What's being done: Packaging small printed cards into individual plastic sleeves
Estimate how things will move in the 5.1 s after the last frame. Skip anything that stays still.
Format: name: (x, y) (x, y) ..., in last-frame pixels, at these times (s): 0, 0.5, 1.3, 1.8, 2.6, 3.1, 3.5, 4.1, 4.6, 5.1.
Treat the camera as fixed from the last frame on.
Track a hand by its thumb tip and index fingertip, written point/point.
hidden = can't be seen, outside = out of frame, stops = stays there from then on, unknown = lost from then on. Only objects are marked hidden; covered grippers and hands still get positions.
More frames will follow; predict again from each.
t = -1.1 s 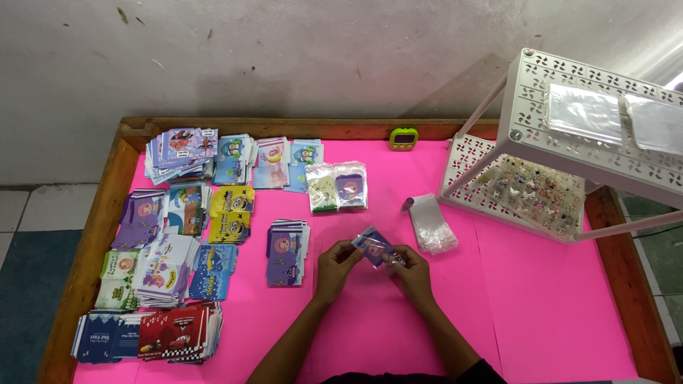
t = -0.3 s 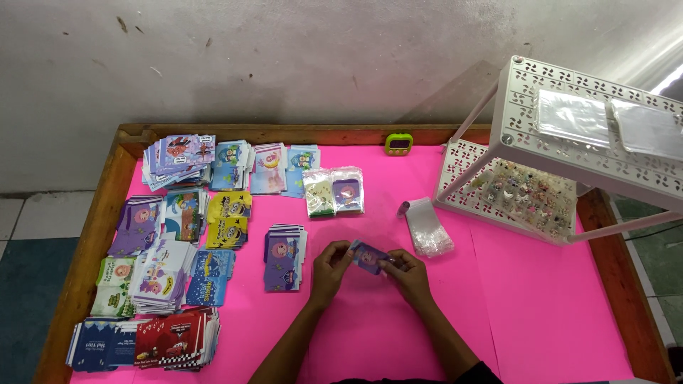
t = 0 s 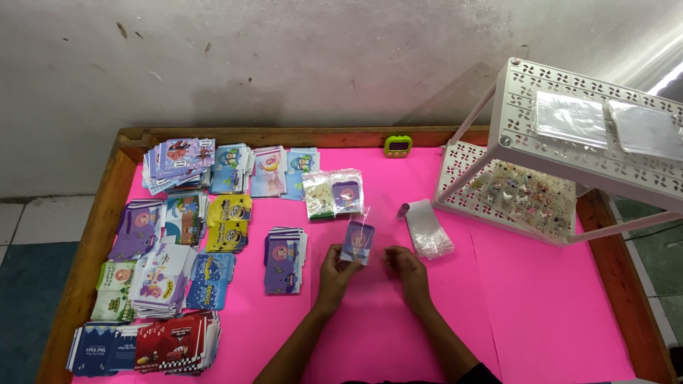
purple cartoon card in clear plastic sleeve: (359, 241) (371, 249) (375, 266) (370, 266) (374, 259) (369, 247) (369, 247) (367, 242) (350, 208) (345, 194)
left hand: (361, 259)/(353, 248) (357, 255)/(359, 252) (361, 261)/(364, 259) (358, 258)/(361, 255) (360, 260)/(361, 253) (363, 261)/(362, 256) (357, 256)/(357, 254) stops
right hand: (401, 253)/(388, 248) (384, 259)/(384, 256) (390, 260)/(394, 242) (385, 263)/(385, 252) (387, 255)/(390, 250) (382, 262)/(382, 259) (378, 263)/(381, 262) (380, 258)/(381, 255) (361, 224)/(366, 220) (354, 205)/(361, 202)

